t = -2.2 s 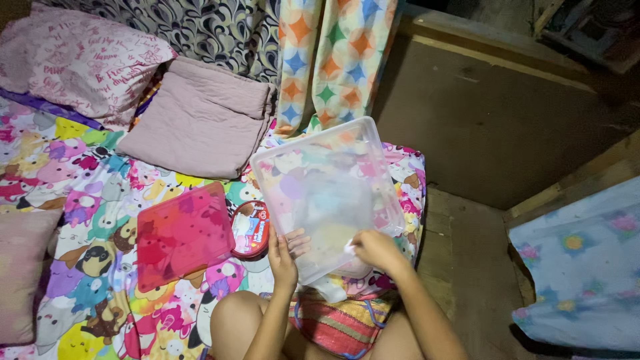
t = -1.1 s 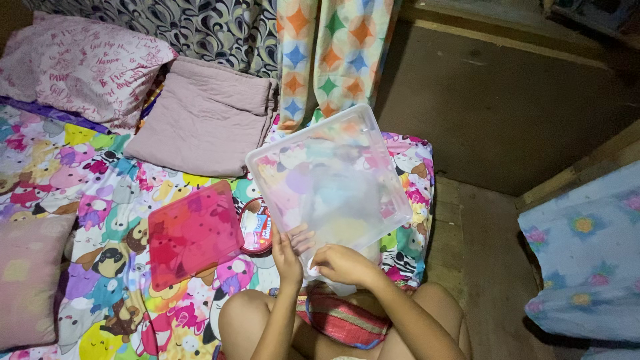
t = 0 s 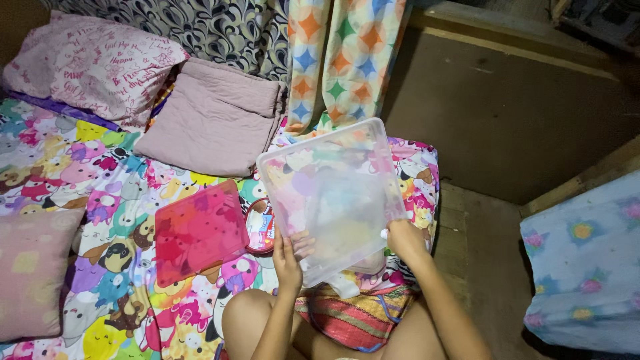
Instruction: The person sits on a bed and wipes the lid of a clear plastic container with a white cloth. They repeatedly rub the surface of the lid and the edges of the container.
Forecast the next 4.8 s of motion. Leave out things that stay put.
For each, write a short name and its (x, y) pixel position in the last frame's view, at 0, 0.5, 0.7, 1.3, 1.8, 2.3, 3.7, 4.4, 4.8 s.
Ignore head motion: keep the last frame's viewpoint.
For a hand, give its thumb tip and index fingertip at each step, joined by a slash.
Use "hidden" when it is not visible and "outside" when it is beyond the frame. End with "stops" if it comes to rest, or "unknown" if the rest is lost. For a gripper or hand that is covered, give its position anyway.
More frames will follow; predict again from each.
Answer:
clear plastic container lid: (333, 200) (343, 201) (341, 201) (332, 199) (335, 201) (337, 197) (326, 200) (335, 206) (346, 211)
small white cloth: (385, 234) (315, 283) (315, 282) (377, 240) (374, 243) (326, 264) (382, 231) (387, 180) (390, 148)
right hand: (387, 234)/(390, 235) (322, 282)/(318, 277) (323, 283)/(317, 278) (380, 241)/(380, 239) (378, 244)/(376, 242) (330, 265)/(328, 262) (390, 232)/(388, 231) (385, 201)/(384, 198) (390, 167)/(388, 160)

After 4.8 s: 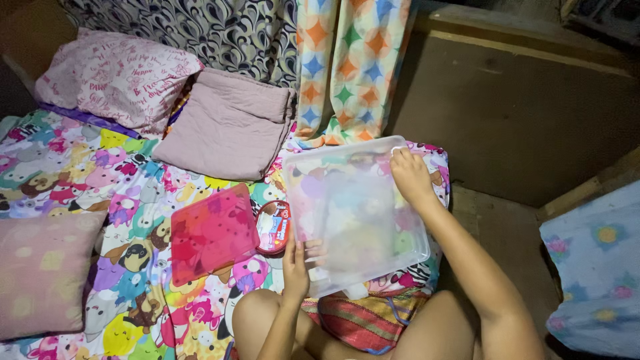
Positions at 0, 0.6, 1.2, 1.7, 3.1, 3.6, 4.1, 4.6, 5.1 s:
clear plastic container lid: (354, 214) (352, 216) (337, 211) (335, 209) (342, 214) (321, 205) (321, 205) (336, 212) (346, 217)
small white cloth: (397, 151) (396, 166) (392, 206) (388, 197) (388, 185) (387, 216) (386, 211) (386, 194) (393, 169)
left hand: (300, 243)/(292, 224) (298, 243)/(290, 224) (286, 242)/(278, 224) (284, 242)/(278, 225) (288, 243)/(283, 226) (272, 241)/(263, 224) (272, 241)/(262, 225) (280, 242)/(274, 224) (289, 243)/(282, 222)
right hand: (398, 170)/(395, 164) (398, 184)/(395, 179) (397, 226)/(394, 221) (395, 214)/(391, 213) (391, 201)/(390, 197) (394, 231)/(392, 230) (393, 225)/(391, 224) (392, 209)/(389, 208) (395, 185)/(394, 183)

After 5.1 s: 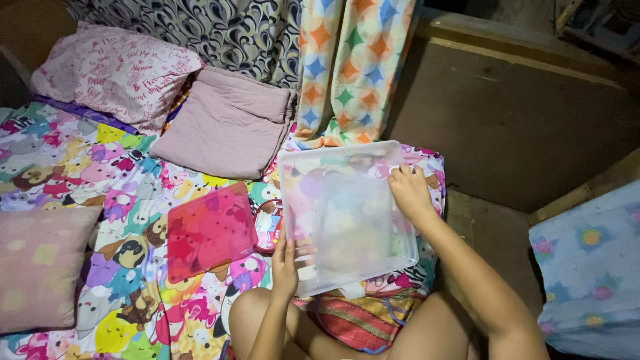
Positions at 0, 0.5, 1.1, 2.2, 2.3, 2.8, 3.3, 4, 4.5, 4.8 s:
clear plastic container lid: (347, 216) (344, 215) (333, 211) (358, 227) (360, 227) (368, 228) (362, 229) (354, 229) (361, 226) (367, 227)
small white cloth: (394, 170) (390, 169) (388, 207) (395, 163) (392, 162) (354, 166) (356, 165) (385, 160) (365, 163) (352, 166)
left hand: (290, 241)/(283, 220) (287, 239)/(281, 220) (281, 239)/(273, 221) (300, 247)/(295, 227) (300, 246)/(296, 228) (309, 247)/(305, 229) (303, 249)/(297, 232) (296, 250)/(294, 232) (301, 249)/(297, 231) (305, 249)/(300, 232)
right hand: (396, 186)/(395, 184) (392, 186)/(391, 182) (390, 226)/(389, 225) (402, 168)/(399, 163) (397, 165)/(397, 162) (358, 167)/(362, 167) (360, 167)/(363, 169) (388, 160)/(391, 159) (367, 162)/(371, 162) (351, 167)/(353, 165)

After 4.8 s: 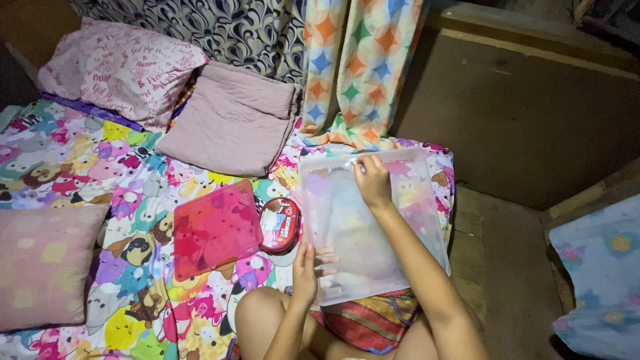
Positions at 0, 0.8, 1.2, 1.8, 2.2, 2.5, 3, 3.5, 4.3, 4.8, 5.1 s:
clear plastic container lid: (373, 225) (354, 219) (365, 225) (374, 230) (375, 232) (368, 227) (374, 230) (370, 224) (349, 213) (346, 214) (342, 211)
small white cloth: (358, 163) (377, 151) (361, 158) (316, 172) (313, 180) (307, 191) (313, 176) (309, 187) (303, 265) (321, 281) (336, 266)
left hand: (310, 247)/(305, 229) (294, 245)/(297, 229) (303, 246)/(303, 231) (312, 249)/(307, 232) (314, 251)/(308, 233) (308, 244)/(316, 238) (313, 247)/(311, 230) (311, 244)/(304, 227) (291, 238)/(291, 222) (289, 241)/(286, 225) (287, 241)/(283, 223)
right hand: (356, 164)/(359, 161) (381, 161)/(379, 151) (368, 161)/(367, 155) (323, 176)/(323, 169) (316, 187)/(314, 176) (312, 200)/(310, 191) (316, 180)/(314, 175) (314, 192)/(312, 187) (309, 268)/(307, 265) (328, 282)/(322, 278) (343, 267)/(338, 263)

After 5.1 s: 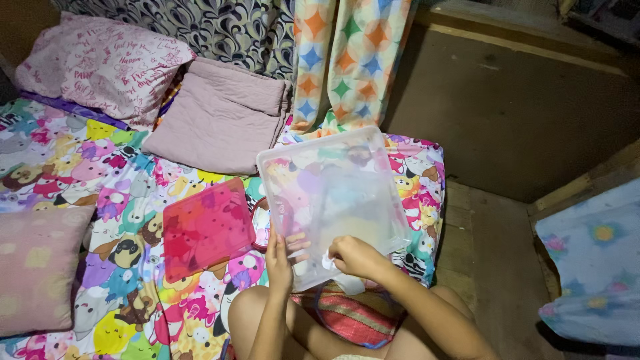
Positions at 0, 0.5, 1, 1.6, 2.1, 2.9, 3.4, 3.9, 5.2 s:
clear plastic container lid: (334, 206) (352, 217) (361, 221) (359, 222) (351, 219) (344, 213) (344, 212) (357, 223) (348, 215)
small white cloth: (329, 261) (313, 215) (307, 169) (301, 181) (299, 232) (307, 275) (329, 254) (322, 188) (327, 258)
left hand: (280, 237)/(275, 220) (293, 240)/(291, 224) (301, 243)/(297, 226) (299, 243)/(295, 227) (292, 241)/(294, 227) (285, 238)/(286, 223) (286, 239)/(286, 222) (296, 245)/(291, 227) (287, 240)/(284, 224)
right hand: (337, 261)/(332, 258) (316, 226)/(312, 219) (308, 178)/(305, 170) (302, 193)/(298, 184) (308, 242)/(298, 232) (322, 283)/(311, 280) (338, 259)/(327, 257) (329, 198)/(321, 191) (338, 263)/(325, 260)

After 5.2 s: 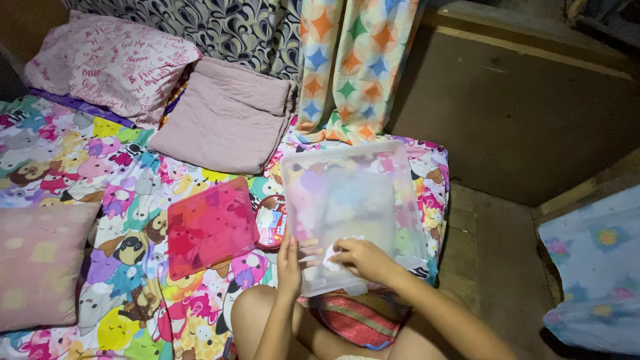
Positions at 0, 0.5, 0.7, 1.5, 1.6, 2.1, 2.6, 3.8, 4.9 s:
clear plastic container lid: (353, 216) (349, 214) (354, 218) (354, 220) (354, 219) (343, 212) (338, 206) (350, 216) (344, 214)
small white cloth: (332, 258) (339, 264) (338, 230) (332, 164) (330, 163) (328, 205) (345, 251) (341, 166) (331, 221)
left hand: (292, 240)/(290, 223) (288, 239)/(292, 223) (292, 241)/(291, 224) (292, 240)/(291, 224) (290, 238)/(296, 225) (282, 235)/(283, 219) (277, 232)/(282, 217) (285, 240)/(284, 222) (281, 239)/(280, 221)
right hand: (343, 264)/(330, 260) (349, 268)/(337, 266) (346, 236)/(336, 233) (341, 170)/(333, 164) (340, 170)/(331, 163) (341, 213)/(328, 207) (354, 252)/(344, 252) (351, 174)/(342, 166) (343, 227)/(332, 222)

